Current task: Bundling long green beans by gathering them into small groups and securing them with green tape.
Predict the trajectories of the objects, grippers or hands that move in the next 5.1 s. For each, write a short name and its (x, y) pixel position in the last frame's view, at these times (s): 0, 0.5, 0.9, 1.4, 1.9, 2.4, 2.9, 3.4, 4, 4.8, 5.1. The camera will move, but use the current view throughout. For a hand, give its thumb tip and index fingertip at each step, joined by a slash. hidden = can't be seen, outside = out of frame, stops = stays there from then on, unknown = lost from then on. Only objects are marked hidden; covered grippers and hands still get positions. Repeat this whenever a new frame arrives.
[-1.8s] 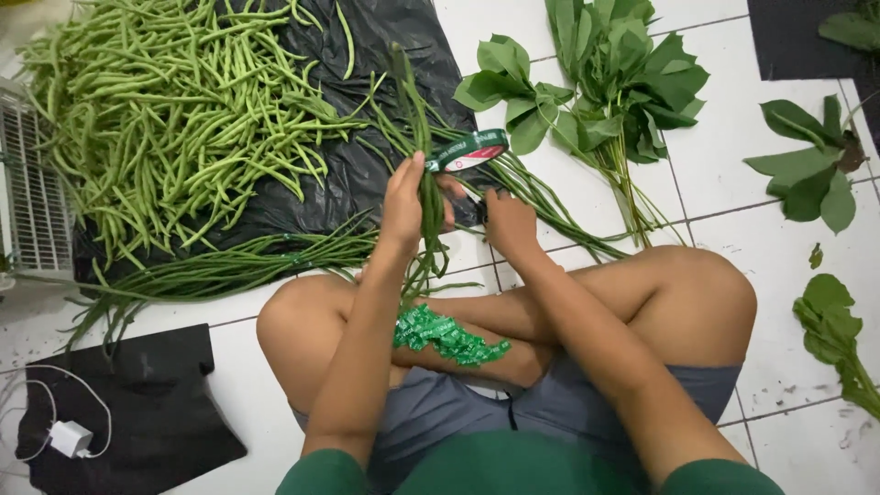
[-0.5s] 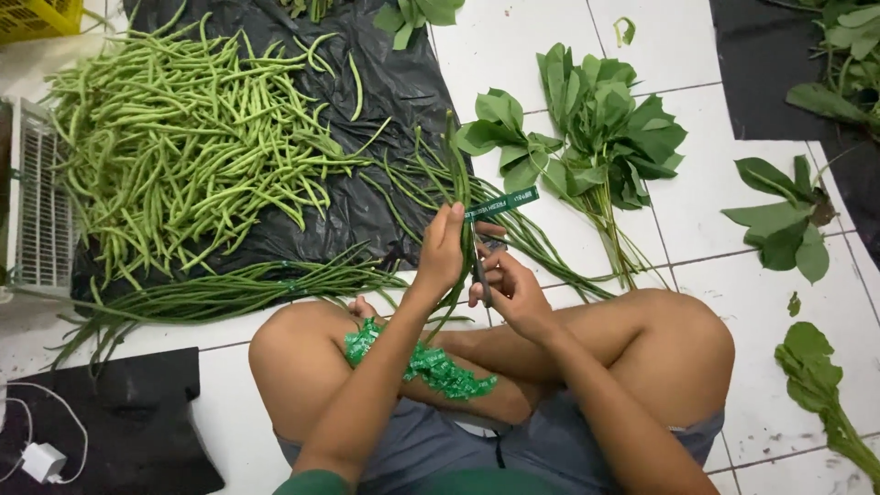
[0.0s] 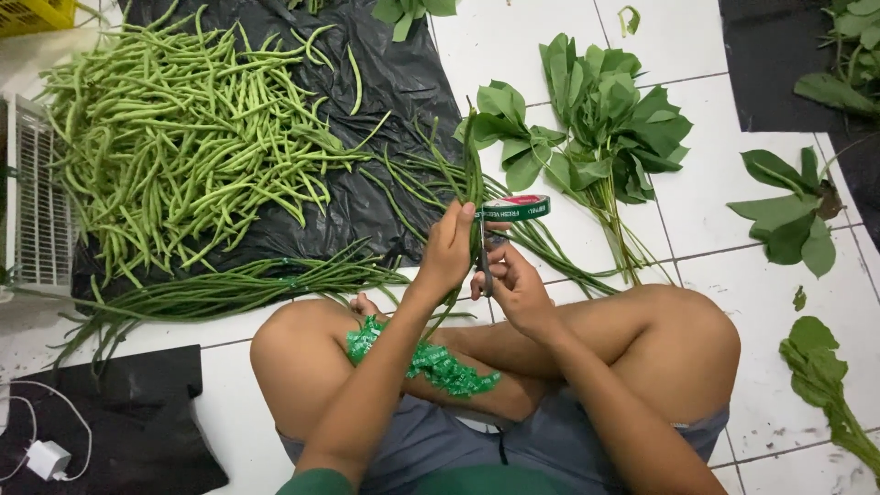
taped bundle of long green beans: (473, 213) (466, 210) (461, 212) (451, 223) (470, 233) (489, 255) (508, 247) (540, 229) (285, 279) (128, 292) (146, 298)
roll of green tape: (514, 208) (505, 206) (491, 221) (475, 217) hidden hidden hidden hidden (516, 240) stops
left hand: (467, 206)/(482, 211) (461, 206)/(481, 186) (457, 205)/(468, 192) (455, 200)/(464, 211) (476, 208)/(474, 230) (511, 255)/(500, 245) (496, 239)/(468, 246) (481, 225)/(497, 194) (277, 236)/(245, 181) (44, 275)/(72, 266) (84, 278)/(92, 272)
right hand: (477, 275)/(481, 265) (473, 274)/(475, 270) (470, 274)/(476, 270) (503, 257)/(507, 258) (501, 257)/(501, 255) (503, 234)/(502, 229) (549, 208)/(549, 221) (627, 233)/(609, 231) (590, 372)/(466, 286) (247, 285)/(255, 272) (260, 287)/(254, 273)

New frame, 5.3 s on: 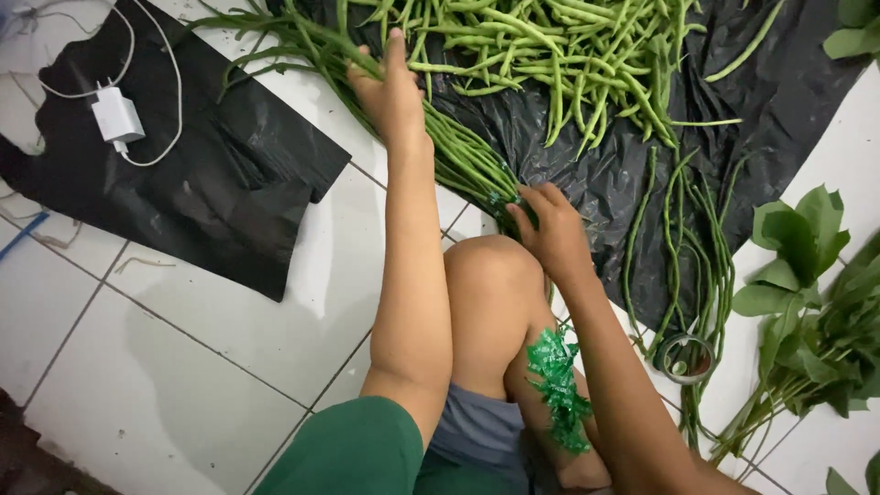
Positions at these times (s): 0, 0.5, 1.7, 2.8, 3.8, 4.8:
taped bundle of long green beans: (437, 135) (452, 144) (511, 181) stops
loose bunch of long green beans: (701, 268) (701, 268) (701, 268) (666, 307) (668, 317) (660, 296)
left hand: (392, 45)/(371, 44) (397, 44)/(331, 44) (747, 424)/(746, 380) (686, 361)/(692, 330) (696, 377)/(699, 343) (674, 360)/(674, 322)
right hand: (513, 209)/(520, 191) (502, 214)/(508, 175) (710, 440)/(718, 423) (684, 411)/(707, 408) (705, 396)/(728, 399) (694, 384)/(702, 383)

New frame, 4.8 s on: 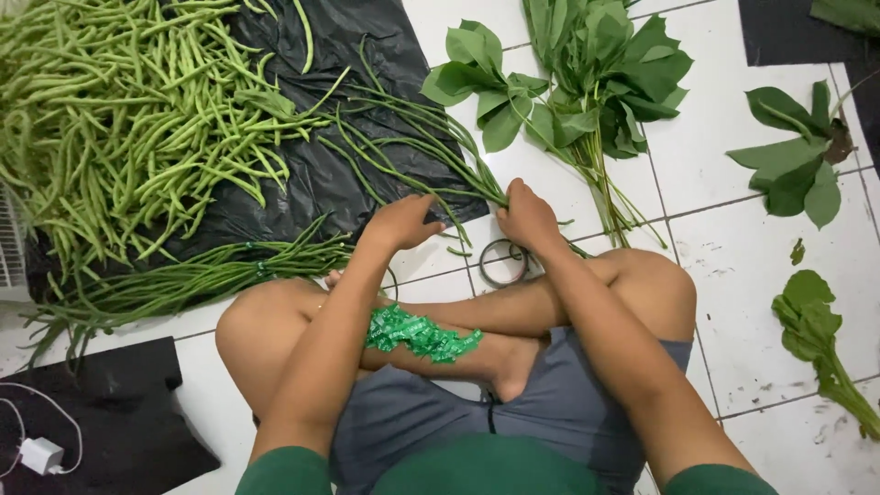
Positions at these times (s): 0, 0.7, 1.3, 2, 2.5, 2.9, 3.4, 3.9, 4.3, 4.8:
loose bunch of long green beans: (470, 172) (467, 167) (439, 198) (450, 186) (433, 185) (445, 188) (449, 190) (437, 186) (431, 192) (431, 192)
left hand: (441, 226)/(431, 200) (451, 219)/(446, 182) (472, 252)/(481, 189) (391, 151)/(411, 133) (491, 207)/(507, 198) (507, 234)/(525, 212) (508, 232)/(512, 226) (460, 170)/(469, 188) (483, 196)/(493, 204) (483, 199)/(499, 189)
right hand: (504, 210)/(514, 202) (522, 202)/(523, 192) (487, 213)/(490, 198) (508, 212)/(514, 200) (500, 215)/(492, 207) (512, 214)/(483, 198) (512, 213)/(484, 192) (533, 196)/(520, 182) (508, 188)/(502, 172) (514, 198)/(510, 197)

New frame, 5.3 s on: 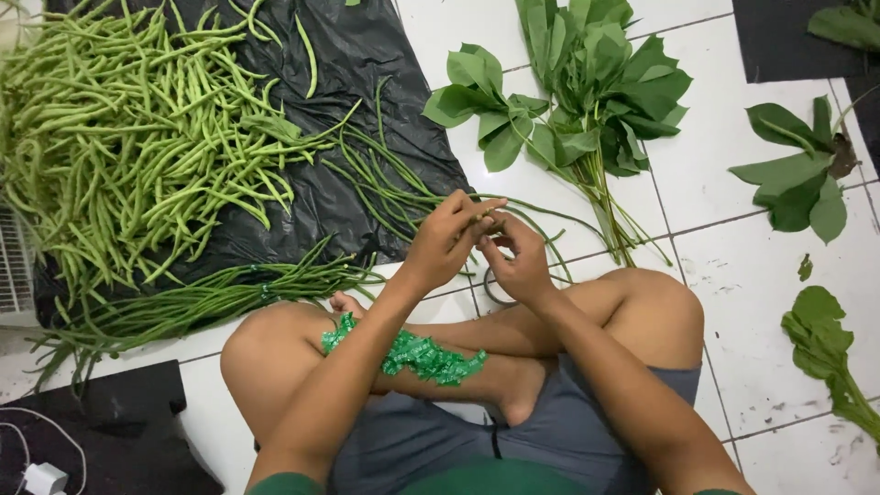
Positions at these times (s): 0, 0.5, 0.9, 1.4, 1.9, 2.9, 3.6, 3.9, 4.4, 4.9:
loose bunch of long green beans: (426, 210) (427, 211) (430, 208) (428, 206) (437, 212) (444, 236) (396, 251) (410, 211) (419, 210) (414, 223)
left hand: (489, 216)/(498, 224) (497, 218)/(496, 231) (496, 226)/(514, 203) (493, 215)/(508, 202) (502, 232)/(509, 229) (431, 206)/(476, 250) (293, 150)/(318, 178) (337, 143)/(289, 147) (470, 255)/(485, 232) (479, 233)/(462, 214)
right hand: (483, 234)/(478, 230) (482, 226)/(481, 228) (483, 231)/(487, 231) (481, 225)/(477, 224) (502, 211)/(492, 213) (487, 267)/(483, 271) (484, 339)/(482, 335) (470, 254)/(471, 276) (482, 249)/(478, 261) (534, 223)/(527, 207)

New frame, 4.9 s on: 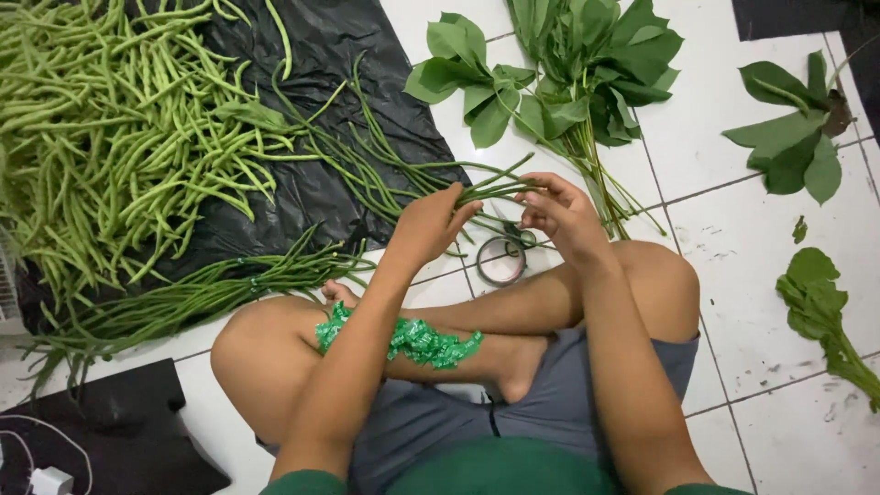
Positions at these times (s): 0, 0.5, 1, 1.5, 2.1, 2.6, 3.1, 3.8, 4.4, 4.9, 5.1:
loose bunch of long green beans: (410, 199) (410, 205) (410, 208) (401, 201) (397, 199) (404, 191) (400, 187) (403, 188) (447, 209) stops
left hand: (477, 205)/(458, 188) (480, 213)/(472, 207) (490, 214)/(481, 228) (472, 203)/(460, 226) (478, 199)/(461, 219) (468, 186)/(459, 198) (411, 183)/(452, 180) (439, 169)/(457, 191) (530, 292)/(529, 280) (458, 241)/(498, 189) (464, 253)/(491, 209)
right hand: (532, 193)/(525, 178) (518, 192)/(514, 175) (499, 225)/(504, 185) (525, 207)/(527, 186) (511, 188)/(511, 182) (494, 195)/(490, 204) (455, 224)/(458, 232) (472, 226)/(471, 205) (471, 219)/(467, 217) (488, 227)/(475, 209) (484, 233)/(471, 232)

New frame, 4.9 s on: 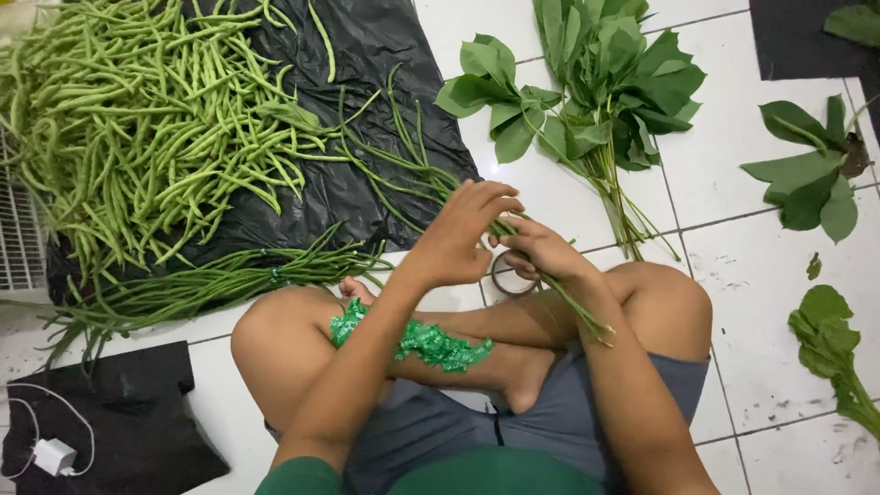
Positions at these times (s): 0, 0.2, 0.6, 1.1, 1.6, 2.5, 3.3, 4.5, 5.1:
loose bunch of long green beans: (474, 213) (472, 215) (474, 223) (463, 204) (453, 218) (443, 211) (456, 214) (456, 216) (458, 222)
left hand: (478, 250)/(521, 203) (482, 263)/(512, 222) (461, 234)/(471, 211) (419, 202)/(431, 149) (498, 265)/(524, 227) (483, 200)/(495, 215) (526, 250)/(526, 225) (535, 232)/(509, 243) (546, 251)/(512, 255)
right hand: (507, 240)/(495, 222) (503, 246)/(490, 244) (514, 244)/(495, 245) (501, 230)/(495, 246) (493, 233)/(494, 249) (570, 269)/(573, 253) (549, 241)/(551, 242) (541, 246)/(544, 238) (548, 244)/(552, 241)

